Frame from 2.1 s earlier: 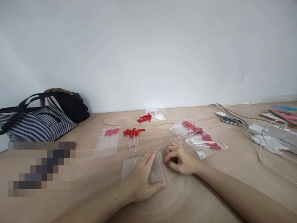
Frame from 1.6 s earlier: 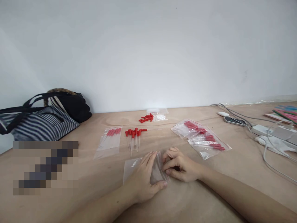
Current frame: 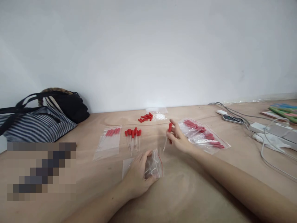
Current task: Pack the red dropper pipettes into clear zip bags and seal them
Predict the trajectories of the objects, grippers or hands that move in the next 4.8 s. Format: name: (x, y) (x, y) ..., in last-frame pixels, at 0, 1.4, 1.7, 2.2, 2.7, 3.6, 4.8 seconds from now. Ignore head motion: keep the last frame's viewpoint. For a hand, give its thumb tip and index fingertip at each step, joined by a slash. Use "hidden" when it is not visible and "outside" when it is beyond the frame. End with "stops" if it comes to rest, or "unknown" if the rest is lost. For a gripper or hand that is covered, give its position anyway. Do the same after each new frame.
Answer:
red dropper pipette: (168, 136) (152, 173) (152, 174) (152, 175) (151, 169) stops
bunch of red dropper pipettes: (137, 138) (137, 138) (136, 139) (150, 136) (171, 143) (171, 150) (177, 158)
left hand: (154, 175)/(154, 153) (161, 183)/(159, 157) (161, 186)/(159, 159) (161, 185)/(159, 160) (158, 176)/(157, 154) (158, 175)/(157, 154) (157, 174)/(157, 153)
right hand: (167, 133)/(168, 121) (153, 137)/(145, 136) (139, 137)/(134, 138) (150, 139)/(149, 140) (172, 147)/(173, 150) (173, 154)/(166, 154) (181, 157)/(174, 156)

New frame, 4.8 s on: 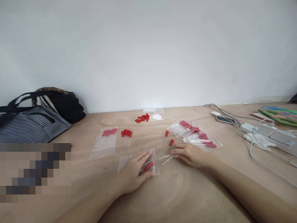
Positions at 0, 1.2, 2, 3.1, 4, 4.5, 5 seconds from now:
bunch of red dropper pipettes: (171, 157) (166, 159) (164, 158) (159, 163) (151, 170) (150, 171) (151, 173)
left hand: (153, 173)/(153, 153) (152, 174)/(152, 153) (153, 175)/(154, 153) (154, 179)/(154, 154) (156, 181)/(156, 155) (155, 181)/(157, 156) (157, 183)/(160, 161)
right hand: (176, 156)/(170, 156) (170, 157)/(166, 156) (172, 155)/(165, 155) (168, 163)/(161, 163) (158, 173)/(159, 167) (157, 168)/(157, 162) (154, 168)/(156, 167)

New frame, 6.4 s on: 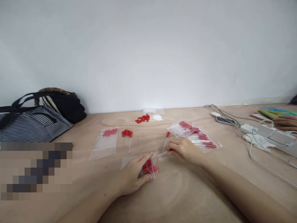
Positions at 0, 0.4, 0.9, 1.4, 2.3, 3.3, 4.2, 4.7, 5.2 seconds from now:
clear zip bag: (142, 166) (142, 166) (142, 167) (143, 167) (142, 167) (142, 165) (142, 166) (141, 168) (152, 184)
red dropper pipette: (165, 152) (161, 155) (159, 158) (153, 159) hidden hidden hidden hidden hidden
red dropper pipette: (166, 141) (166, 141) (166, 141) (166, 141) (165, 140) (168, 155) (155, 166) (150, 170) hidden
left hand: (151, 176)/(153, 154) (152, 177)/(154, 154) (153, 178)/(154, 154) (151, 177)/(154, 154) (148, 183)/(149, 152) (148, 176)/(153, 154) (150, 179)/(155, 155) (152, 179)/(156, 155) (166, 207)/(170, 170)
right hand: (168, 152)/(169, 153) (165, 155)/(163, 157) (165, 156)/(162, 159) (157, 160)/(156, 154) (169, 137)/(166, 137) (177, 152)/(177, 153) (159, 172)/(160, 173) (154, 176)/(158, 172) (171, 173)/(168, 170)

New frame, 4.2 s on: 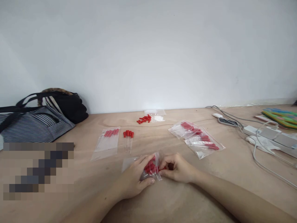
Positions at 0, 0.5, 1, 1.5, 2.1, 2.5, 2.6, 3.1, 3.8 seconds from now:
clear zip bag: (144, 167) (143, 169) (154, 186) (162, 152) (154, 144) (152, 143) (152, 143) (153, 144) (156, 144)
red dropper pipette: (157, 167) (152, 171) hidden hidden hidden hidden hidden hidden hidden
left hand: (151, 181)/(156, 156) (154, 181)/(157, 156) (168, 209)/(172, 171) (155, 160)/(156, 156) (148, 156)/(152, 156) (149, 153)/(150, 157) (149, 152)/(151, 157) (150, 153)/(152, 158) (151, 154)/(152, 159)
right hand: (161, 173)/(162, 174) (155, 177)/(160, 173) (172, 174)/(169, 172) (180, 158)/(181, 160) (162, 153)/(159, 148) (164, 149)/(163, 150) (160, 151)/(162, 148) (157, 152)/(158, 152) (157, 153)/(160, 153)

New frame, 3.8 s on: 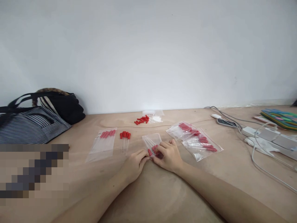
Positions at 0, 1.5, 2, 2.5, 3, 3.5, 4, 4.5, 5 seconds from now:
left hand: (147, 156)/(148, 162) (148, 161)/(150, 155) (145, 157)/(152, 154) (149, 157)/(151, 155) (145, 156)/(149, 155) (143, 158)/(147, 156) (142, 157)/(147, 157) (145, 155)/(150, 156) (151, 156)/(153, 157)
right hand: (154, 155)/(157, 155) (165, 158)/(163, 151) (165, 152)/(162, 151) (166, 145)/(165, 147) (166, 152)/(164, 152) (167, 152)/(166, 154) (164, 151)/(162, 151) (162, 152)/(160, 152) (161, 154)/(159, 155)

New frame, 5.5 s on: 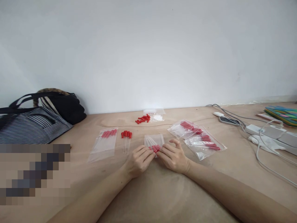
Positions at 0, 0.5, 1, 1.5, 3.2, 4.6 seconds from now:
clear zip bag: (154, 145) (146, 143) (154, 146) (153, 157) (106, 139) (106, 139)
clear zip bag: hidden hidden hidden hidden (93, 145) (120, 171)
bunch of red dropper pipettes: (126, 140) (126, 140) (126, 140) (126, 140) (126, 140) (132, 132)
left hand: (153, 155)/(155, 157) (144, 152)/(145, 155) (146, 159)/(154, 156) (156, 156)/(159, 153) (98, 130)/(96, 128) (135, 136)/(133, 132)
right hand: (160, 154)/(158, 155) (175, 146)/(174, 148) (166, 153)/(164, 154) (170, 155)/(167, 157) (170, 150)/(165, 151) (169, 149)/(166, 151)

